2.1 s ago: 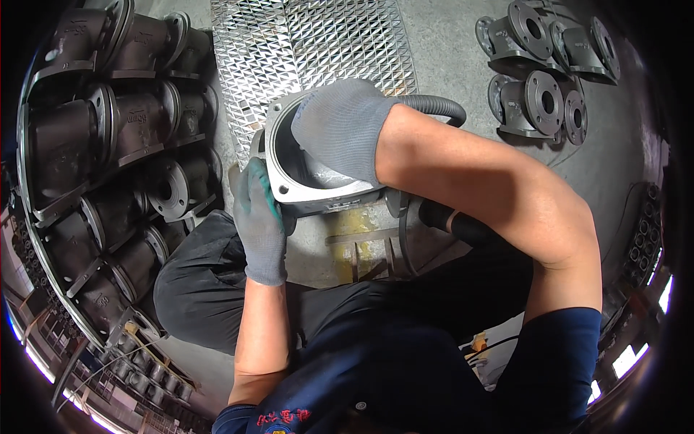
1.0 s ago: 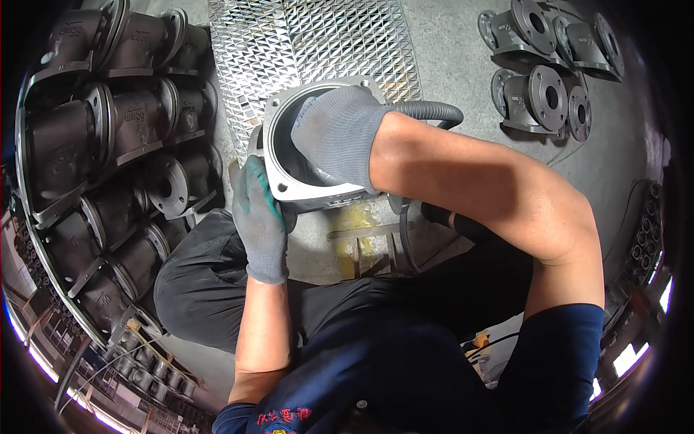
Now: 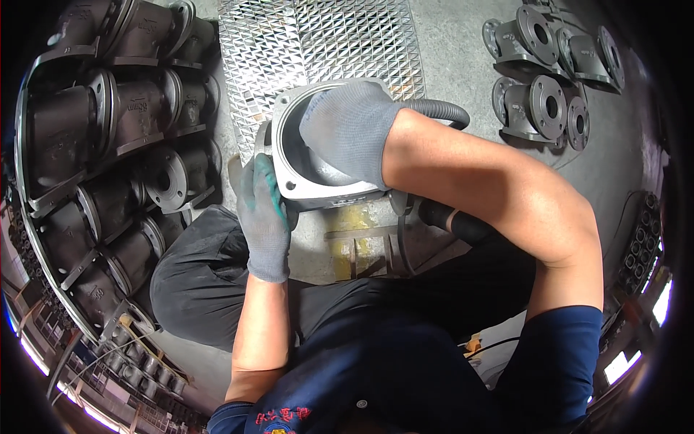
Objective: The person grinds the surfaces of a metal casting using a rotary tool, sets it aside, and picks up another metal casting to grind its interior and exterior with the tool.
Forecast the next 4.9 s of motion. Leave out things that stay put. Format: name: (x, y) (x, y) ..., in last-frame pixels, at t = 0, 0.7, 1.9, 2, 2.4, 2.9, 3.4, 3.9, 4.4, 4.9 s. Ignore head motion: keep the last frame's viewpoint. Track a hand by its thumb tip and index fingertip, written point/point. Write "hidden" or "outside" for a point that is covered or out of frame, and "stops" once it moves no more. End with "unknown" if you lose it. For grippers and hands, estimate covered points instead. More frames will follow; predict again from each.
gray flanged metal valve casting: (322, 156) (327, 162) (311, 175) stops
rotary grinder with pink tip and hose: hidden (428, 116) (352, 139) (351, 141) (343, 133) (364, 122) (364, 125) (368, 125) (365, 118) (377, 134)
left hand: (278, 181)/(259, 150) (277, 199)/(249, 148) (275, 217)/(221, 167) (278, 215)/(221, 168) stops
right hand: (343, 145)/(344, 142) (457, 132)/(441, 109) (373, 133)/(374, 128) (377, 135)/(377, 129) (369, 134)/(361, 122) (398, 122)/(388, 108) (397, 126)/(391, 116) (396, 126)/(389, 114) (395, 117)/(389, 108) (406, 141)/(399, 128)

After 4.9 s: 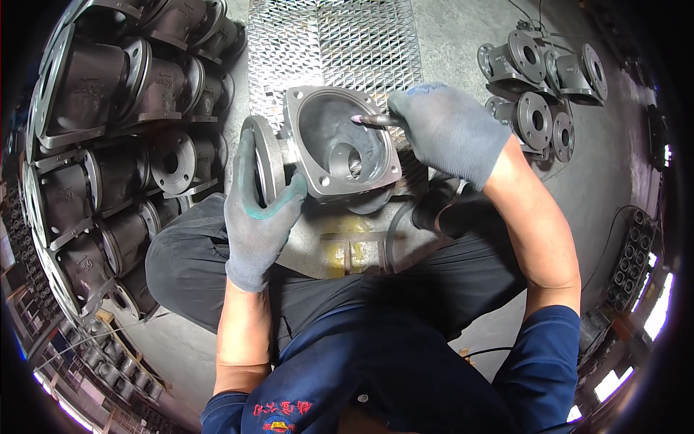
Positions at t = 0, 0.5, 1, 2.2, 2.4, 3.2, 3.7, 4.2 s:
gray flanged metal valve casting: (329, 150) (329, 149) (328, 155) (311, 178) (311, 178) (319, 166) (310, 170) (311, 175)
rotary grinder with pink tip and hose: (387, 120) (385, 118) (368, 133) hidden hidden (365, 136) hidden hidden
left hand: (298, 182)/(249, 134) (300, 182)/(252, 132) (291, 192)/(245, 142) (309, 214)/(249, 161) (311, 214)/(250, 161) (294, 208)/(241, 165) (312, 214)/(249, 169) (326, 226)/(252, 174)
right hand: (411, 127)/(405, 117) (396, 125)/(398, 114) (377, 131)/(382, 128) (323, 184)/(332, 161) (326, 189)/(335, 166) (371, 131)/(382, 126) (354, 160)/(361, 153) (338, 167)/(343, 158)

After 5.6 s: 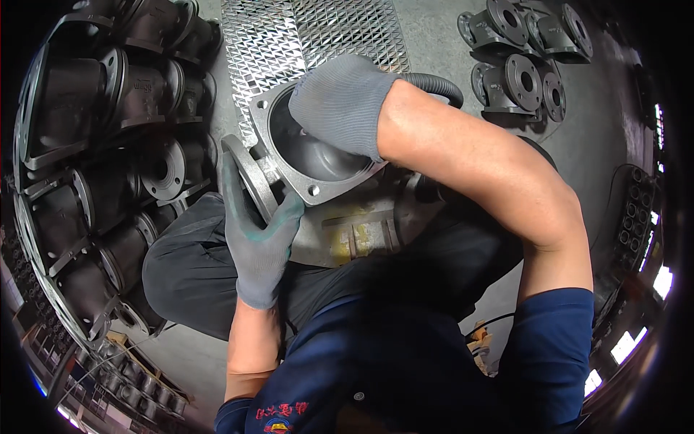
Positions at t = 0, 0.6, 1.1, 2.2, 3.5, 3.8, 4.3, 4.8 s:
gray flanged metal valve casting: (306, 152) (306, 150) hidden (300, 143) (310, 154) (303, 161) (299, 131) (349, 116)
rotary grinder with pink tip and hose: hidden hidden hidden (382, 108) (325, 175) (324, 185) (439, 95) (408, 126)
right hand: (324, 124)/(328, 117) (332, 127)/(332, 121) (329, 128)/(329, 124) (407, 119)/(393, 102) (362, 200)/(362, 179) (370, 211)/(358, 187) (458, 124)/(443, 78) (416, 156)/(409, 135)

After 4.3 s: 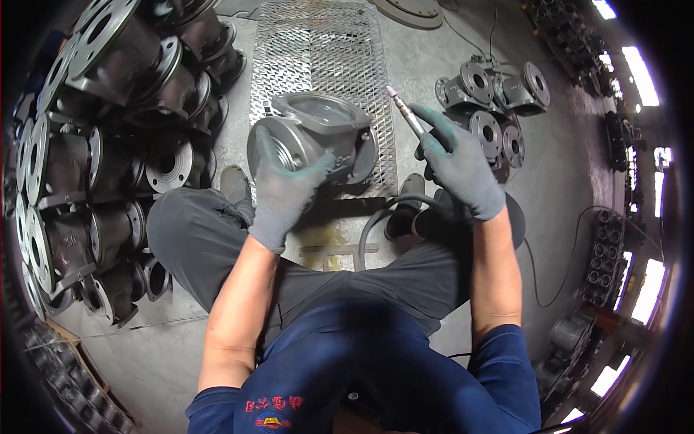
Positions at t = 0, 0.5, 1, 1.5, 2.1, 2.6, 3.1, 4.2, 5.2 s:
gray flanged metal valve casting: (313, 140) (351, 135) (343, 133) (341, 139) (333, 146) (335, 141) (295, 146) (288, 150) (289, 150)
rotary grinder with pink tip and hose: (413, 122) (389, 155) (358, 162) (383, 144) (398, 156) (395, 162) (346, 168) (339, 160) (341, 157)
left hand: (328, 159)/(270, 126) (350, 186)/(306, 111) (342, 180)/(302, 111) (339, 200)/(310, 122) (331, 174)/(273, 128) (337, 181)/(298, 113) (293, 182)/(231, 141) (294, 185)/(227, 148) (300, 185)/(231, 149)
right hand: (424, 139)/(417, 112) (393, 177)/(389, 164) (367, 177)/(365, 156) (391, 161)/(385, 147) (406, 170)/(398, 148) (399, 177)/(396, 148) (354, 189)/(342, 159) (345, 171)/(337, 144) (349, 168)/(342, 142)

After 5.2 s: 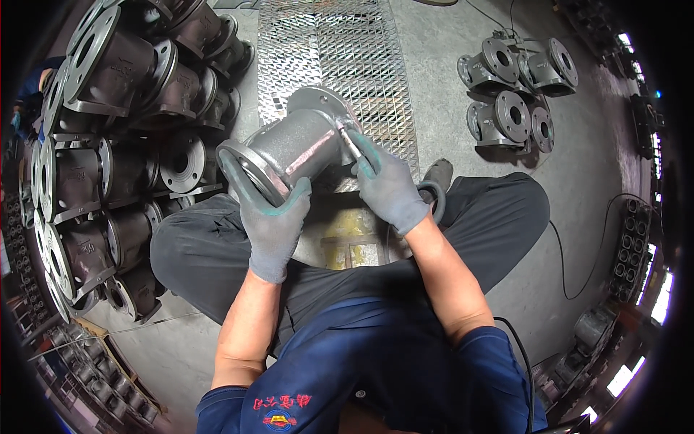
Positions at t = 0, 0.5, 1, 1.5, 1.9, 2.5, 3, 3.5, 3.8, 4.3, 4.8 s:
gray flanged metal valve casting: (292, 146) (293, 143) (291, 140) (288, 139) (288, 134) (289, 148) (294, 143) (297, 159) (284, 161) (280, 162) (275, 162)
rotary grinder with pink tip and hose: (352, 148) (357, 149) (350, 153) (347, 152) (346, 153) (337, 153) (354, 154) (344, 165) (333, 158) (329, 156) (326, 155)
left hand: (305, 183)/(230, 150) (304, 177)/(228, 147) (303, 172)/(224, 143) (292, 174)/(222, 142) (284, 157)/(223, 134) (258, 172)/(254, 155) (309, 188)/(231, 135) (287, 192)/(223, 143) (269, 188)/(215, 148) (257, 188)/(208, 145) (247, 190)/(210, 144)
right hand: (362, 160)/(353, 131) (365, 163)/(358, 134) (357, 169)/(350, 142) (355, 169)/(347, 143) (351, 167)/(347, 145) (343, 164)/(344, 151) (360, 169)/(360, 156) (355, 186)/(352, 159) (344, 179)/(342, 154) (343, 177)/(335, 152) (340, 179)/(332, 153)

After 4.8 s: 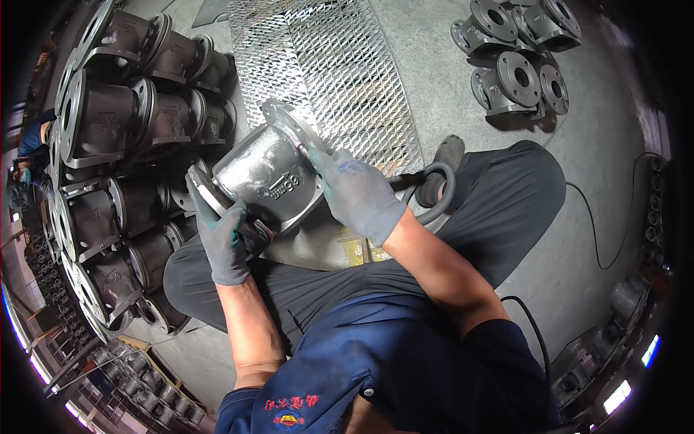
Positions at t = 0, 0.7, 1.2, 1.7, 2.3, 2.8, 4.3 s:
gray flanged metal valve casting: (262, 175) (262, 175) (263, 175) (263, 175) (264, 177) (264, 177) (266, 202)
left hand: (237, 208)/(198, 169) (239, 207)/(195, 169) (242, 205)/(196, 171) (243, 204)/(195, 171) (246, 205)/(200, 170) (247, 205)/(201, 171) (213, 196)/(199, 175)
right hand: (329, 180)/(317, 155) (328, 185)/(319, 156) (324, 181)/(315, 151) (323, 167)/(311, 140) (327, 185)/(322, 155) (334, 193)/(326, 158) (240, 183)/(246, 177)

